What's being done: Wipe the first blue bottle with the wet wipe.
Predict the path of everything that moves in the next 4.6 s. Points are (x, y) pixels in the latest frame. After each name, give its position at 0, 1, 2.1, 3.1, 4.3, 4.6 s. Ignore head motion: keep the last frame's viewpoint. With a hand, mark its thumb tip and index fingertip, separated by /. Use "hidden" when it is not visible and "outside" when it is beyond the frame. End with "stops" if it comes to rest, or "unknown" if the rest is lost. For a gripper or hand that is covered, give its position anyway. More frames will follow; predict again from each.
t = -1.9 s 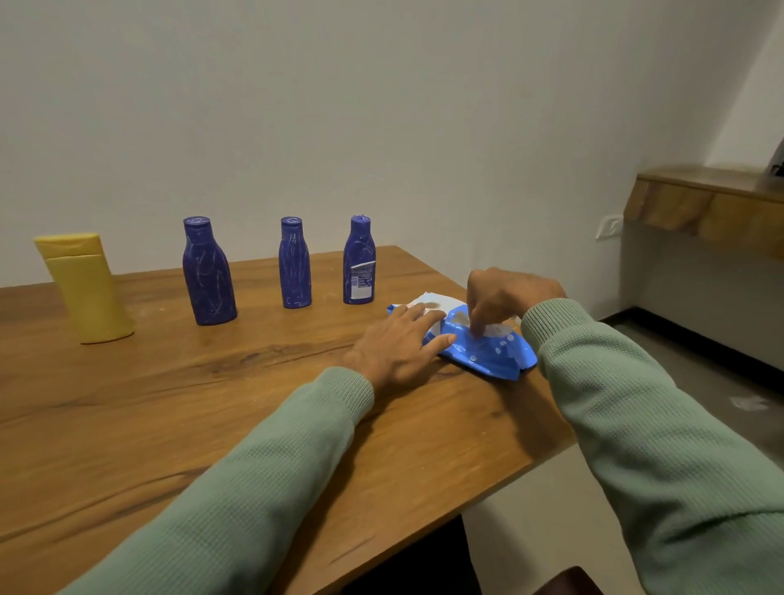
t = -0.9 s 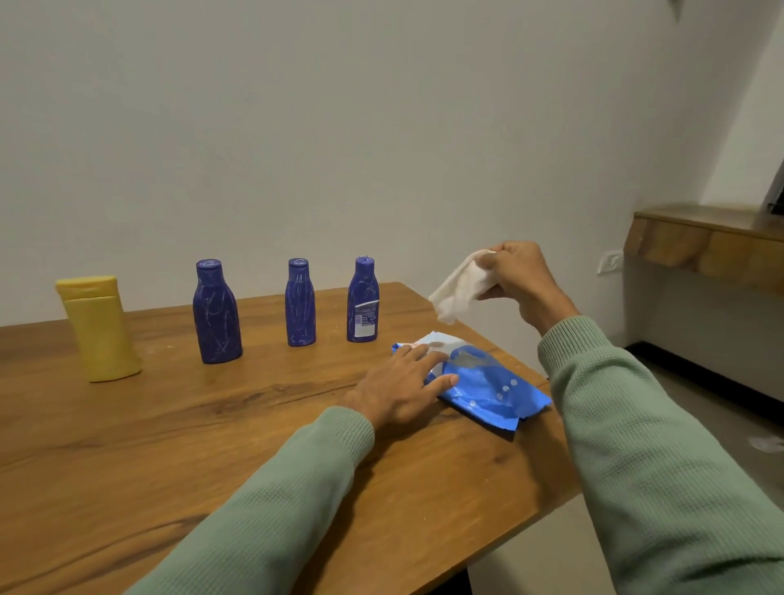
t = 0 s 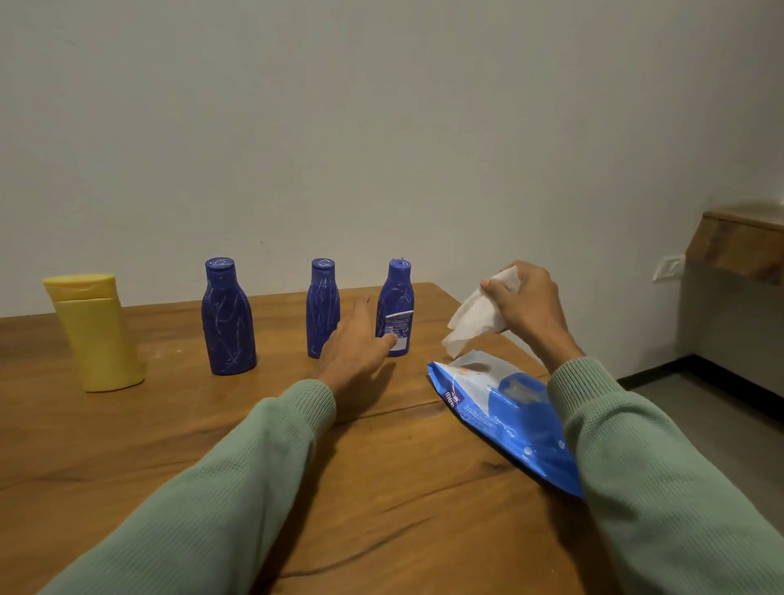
white wet wipe: (479, 314) (448, 317) (279, 399) (94, 477) (82, 492) (91, 476)
blue bottle with white label: (396, 309) (380, 313) (167, 399) outside (16, 498) (2, 526)
left hand: (396, 334)/(376, 299) (392, 321)/(375, 306) (227, 385)/(223, 358) (50, 424)/(154, 396) outside/(169, 398) outside/(155, 406)
right hand: (485, 278)/(494, 282) (450, 269)/(457, 290) (279, 331)/(276, 347) (87, 530)/(40, 487) (53, 489)/(44, 429) (57, 468)/(60, 405)

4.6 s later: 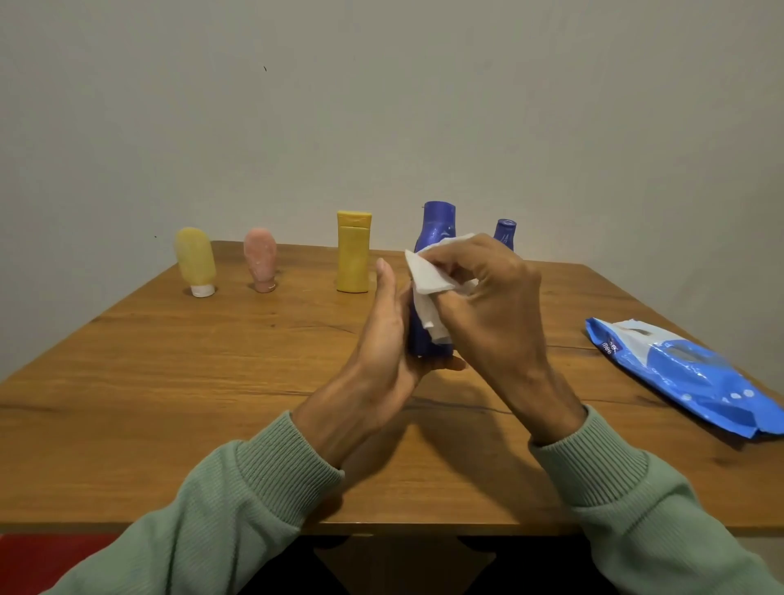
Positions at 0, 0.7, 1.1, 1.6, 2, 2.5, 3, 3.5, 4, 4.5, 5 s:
white wet wipe: (431, 290) (428, 333) (430, 330) (456, 322) (471, 321) (477, 323) (450, 282) (467, 277) (489, 271) (501, 294) (488, 263)
blue bottle with white label: (434, 281) (424, 273) (422, 277) (423, 278) (425, 282) (435, 282) (452, 297) (456, 296) (454, 296) (453, 291) (460, 296)
left hand: (384, 264)/(446, 270) (377, 256)/(446, 276) (376, 257)/(446, 278) (382, 259)/(448, 278) (388, 262)/(459, 280) (394, 260)/(469, 283) (438, 283)/(465, 297) (439, 282)/(466, 305) (435, 274)/(477, 304) (434, 270)/(491, 295) (442, 274)/(492, 308)
right hand: (418, 282)/(425, 250) (410, 323)/(409, 293) (417, 316)/(418, 289) (431, 296)/(434, 278) (451, 309)/(446, 290) (455, 305)/(458, 289) (436, 263)/(445, 237) (459, 253)/(458, 231) (471, 249)/(479, 224) (491, 270)/(486, 252) (470, 251)/(475, 224)

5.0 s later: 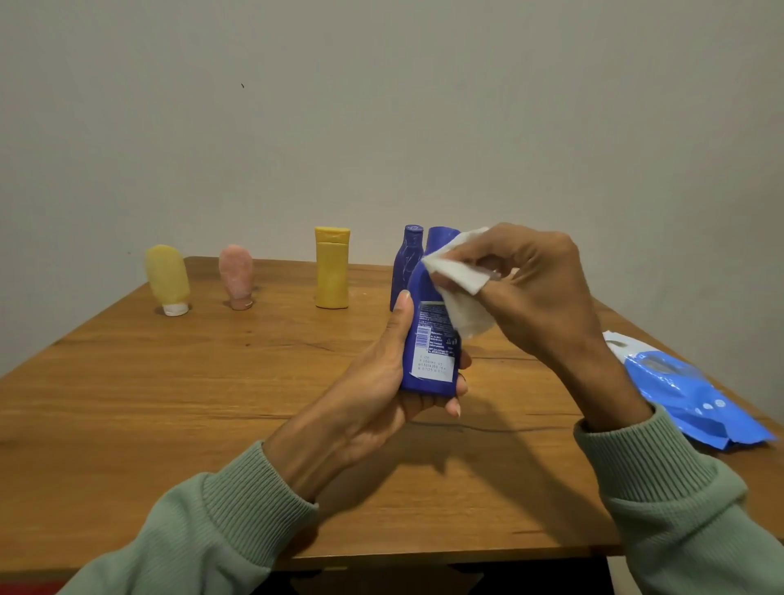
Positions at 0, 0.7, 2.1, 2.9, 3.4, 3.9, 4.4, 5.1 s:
white wet wipe: (458, 282) (471, 303) (462, 304) (456, 312) (465, 295) (487, 268) (475, 277) (485, 278)
blue bottle with white label: (434, 314) (422, 304) (409, 295) (402, 287) (419, 298) (437, 315) (439, 320) (439, 309)
left hand: (414, 293)/(466, 325) (401, 285)/(463, 311) (385, 283)/(450, 302) (379, 281)/(430, 287) (401, 283)/(445, 303) (420, 297)/(458, 324) (428, 306)/(447, 333) (434, 318)/(441, 307)
right hand: (440, 270)/(444, 243) (464, 277)/(462, 259) (455, 305)/(444, 285) (454, 322)/(441, 301) (460, 284)/(458, 265) (481, 253)/(478, 236) (469, 262)/(465, 235) (486, 264)/(488, 232)

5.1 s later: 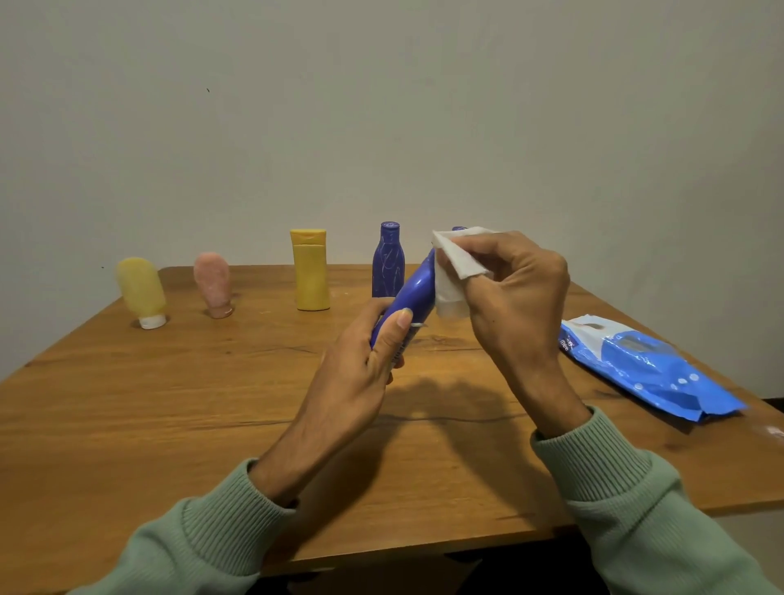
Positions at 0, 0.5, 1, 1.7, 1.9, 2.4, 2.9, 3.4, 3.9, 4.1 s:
white wet wipe: (453, 270) (449, 275) (437, 285) (445, 287) (447, 287) (453, 288) (463, 275) (453, 297) (401, 341) (404, 336)
blue bottle with white label: (410, 303) (407, 306) (398, 307) (406, 313) (416, 325) (405, 317) (414, 324) (368, 278) (384, 279) (374, 279)
left hand: (404, 313)/(413, 301) (402, 318)/(408, 301) (406, 315)/(411, 301) (380, 295)/(437, 338) (387, 301)/(441, 342) (379, 294)/(437, 331) (385, 299)/(442, 332) (334, 263)/(411, 287) (367, 284)/(394, 287) (371, 279)/(393, 281)
right hand: (454, 256)/(453, 223) (449, 265)/(450, 228) (432, 276)/(429, 241) unknown

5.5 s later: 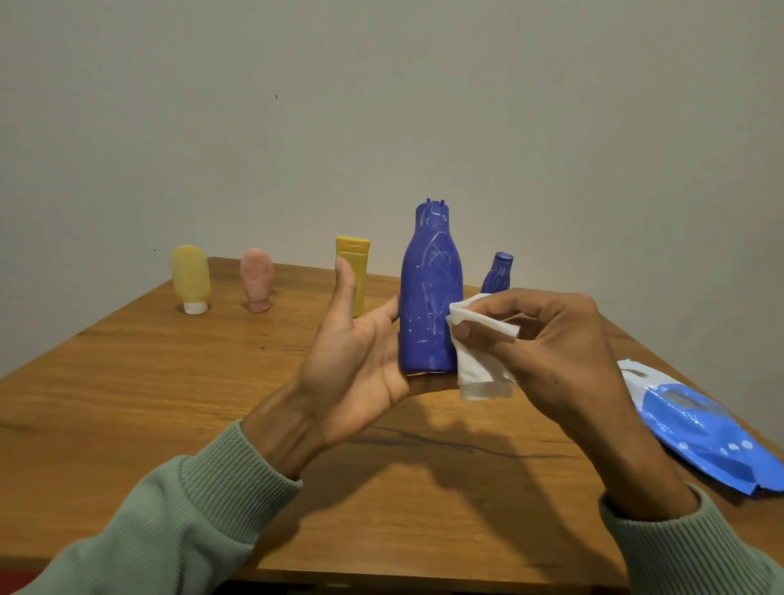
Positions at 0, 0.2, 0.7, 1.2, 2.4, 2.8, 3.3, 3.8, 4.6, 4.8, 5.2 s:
white wet wipe: (479, 347) (477, 348) (445, 374) (436, 354) (458, 364) (470, 355) (455, 350) (466, 332) (501, 312) (490, 317) (496, 321)
blue bottle with white label: (430, 291) (424, 293) (415, 302) (430, 310) (419, 312) (434, 324) (439, 324) (449, 342) (455, 335) (454, 343) (449, 335)
left hand: (353, 258)/(451, 287) (356, 260)/(451, 287) (369, 273)/(448, 301) (395, 292)/(461, 307) (396, 298)/(445, 312) (406, 307)/(465, 318) (424, 315)/(458, 328) (439, 332)/(464, 351) (453, 348)/(466, 352) (447, 339)/(468, 358) (435, 318)/(481, 346)
right hand: (464, 325)/(464, 304) (456, 324)/(461, 307) (418, 371)/(414, 345) (432, 347)/(417, 319) (433, 356)/(431, 343) (449, 337)/(454, 329) (445, 325)/(443, 300) (457, 316)/(454, 289) (492, 288)/(503, 260) (479, 300)/(490, 271) (484, 296)/(491, 276)

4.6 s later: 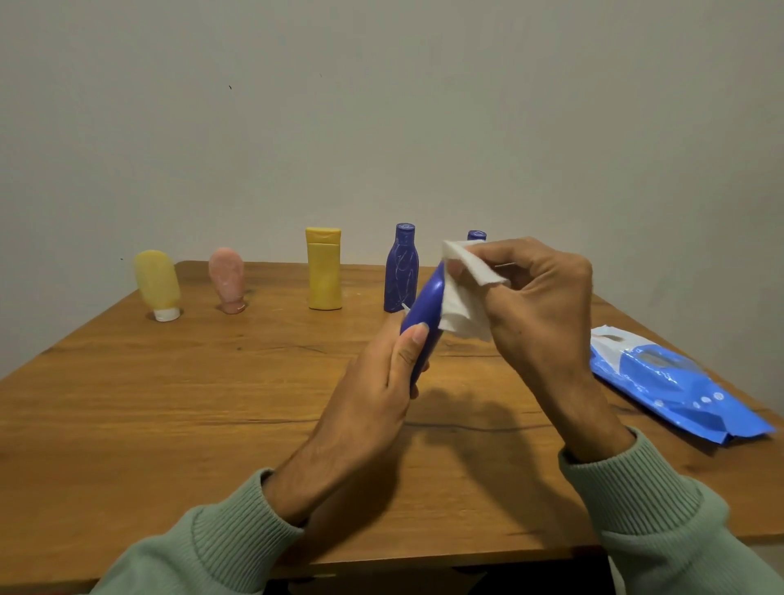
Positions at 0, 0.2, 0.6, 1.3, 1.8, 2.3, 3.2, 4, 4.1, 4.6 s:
white wet wipe: (467, 290) (456, 296) (462, 298) (477, 279) (484, 277) (458, 307) (441, 329) (430, 347) (442, 329) (428, 327)
blue bottle with white label: (424, 317) (423, 325) (417, 318) (433, 329) (427, 324) (407, 312) (408, 306) (366, 294) (370, 294) (396, 291)
left hand: (421, 329)/(438, 333) (414, 322)/(440, 339) (400, 301)/(451, 325) (417, 319)/(450, 339) (411, 306)/(460, 332) (387, 294)/(455, 313) (386, 300)/(429, 299) (342, 287)/(401, 292) (338, 279)/(395, 284) (380, 284)/(417, 287)
right hand: (457, 266)/(463, 236) (444, 280)/(451, 249) (448, 274)/(453, 254) (477, 243)/(481, 236) (476, 251)/(476, 242) (437, 281)/(444, 265) (417, 304)/(416, 290) (406, 327)/(403, 309) (421, 304)/(422, 288) (409, 306)/(414, 282)

